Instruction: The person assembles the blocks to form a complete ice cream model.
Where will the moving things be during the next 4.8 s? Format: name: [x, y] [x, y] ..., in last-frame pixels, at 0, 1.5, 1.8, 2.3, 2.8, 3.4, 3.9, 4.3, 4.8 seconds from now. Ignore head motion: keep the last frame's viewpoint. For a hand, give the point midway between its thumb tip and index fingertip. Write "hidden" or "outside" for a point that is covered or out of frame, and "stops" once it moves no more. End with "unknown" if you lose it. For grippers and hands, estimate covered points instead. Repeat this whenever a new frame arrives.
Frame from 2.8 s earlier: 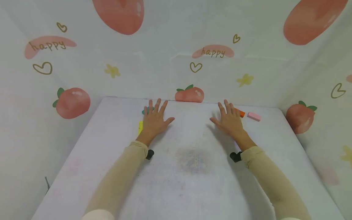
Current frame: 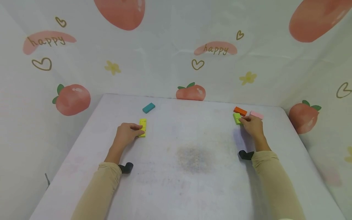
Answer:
long yellow block: [142, 128] [165, 126] [168, 127] [173, 127] [179, 128] [187, 130] [188, 129] [191, 130] [194, 130]
lime green block: [238, 119] [228, 116] [226, 116] [221, 116] [216, 115] [209, 114] [202, 115] [199, 115] [196, 116]
left hand: [140, 130] [163, 127] [167, 128] [173, 128] [179, 130] [187, 130] [187, 129] [191, 130] [193, 130]
right hand: [241, 119] [232, 115] [229, 115] [224, 114] [217, 113] [211, 113] [204, 113] [200, 112] [197, 113]

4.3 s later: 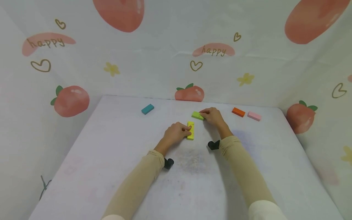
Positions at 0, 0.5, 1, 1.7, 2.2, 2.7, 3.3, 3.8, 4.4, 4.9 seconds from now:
left hand: [190, 131] [192, 131] [193, 131] [194, 131] [194, 132] [194, 131] [194, 131] [190, 127] [175, 119] [164, 111]
right hand: [199, 113] [196, 114] [194, 115] [194, 117] [195, 118] [195, 118] [194, 117] [201, 115] [216, 113] [226, 111]

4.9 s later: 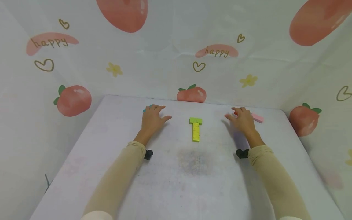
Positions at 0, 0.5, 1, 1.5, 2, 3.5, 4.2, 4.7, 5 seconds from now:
teal block: [148, 109] [148, 109] [148, 109] [148, 109] [150, 109] [160, 110] [169, 110] [176, 110] [180, 111]
orange block: [237, 112] [237, 112] [237, 112] [237, 112] [240, 113] [230, 112] [222, 112] [216, 111] [213, 111]
left hand: [166, 112] [159, 106] [152, 106] [145, 107] [144, 109] [154, 111] [163, 111] [170, 111] [174, 111]
right hand: [228, 112] [231, 112] [235, 110] [241, 111] [243, 114] [233, 115] [225, 113] [219, 112] [216, 111]

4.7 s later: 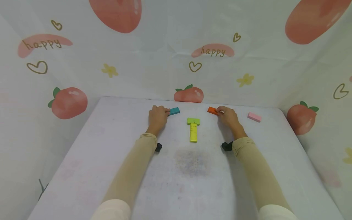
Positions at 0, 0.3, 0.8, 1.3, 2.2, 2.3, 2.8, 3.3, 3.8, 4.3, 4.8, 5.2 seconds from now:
teal block: [173, 111] [177, 111] [182, 113] [186, 113] [191, 115] [192, 115] stops
orange block: [213, 111] [210, 111] [209, 110] [207, 110] [203, 111] [203, 111] [200, 110] [196, 110] [195, 110] stops
left hand: [167, 112] [171, 112] [176, 112] [180, 114] [185, 115] [187, 115] [190, 116] stops
right hand: [216, 112] [213, 111] [212, 110] [211, 110] [207, 109] [206, 109] [204, 109] [200, 108] [198, 109] stops

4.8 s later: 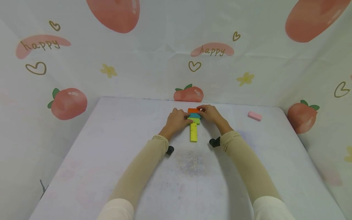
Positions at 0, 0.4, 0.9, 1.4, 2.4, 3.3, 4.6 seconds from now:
right hand: [196, 110] [196, 111] [195, 111] [195, 111] [195, 112] [218, 108] [253, 111]

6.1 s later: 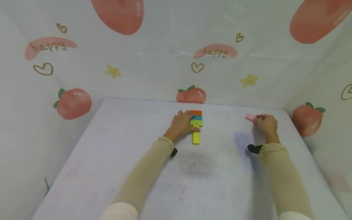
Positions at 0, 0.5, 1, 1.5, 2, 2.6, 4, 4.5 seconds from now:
pink block: [252, 118] [247, 117] [236, 115] [227, 114] [219, 113] [212, 111] [205, 109] [202, 109]
right hand: [257, 118] [251, 116] [239, 114] [230, 113] [222, 112] [216, 110] [206, 109] [204, 108]

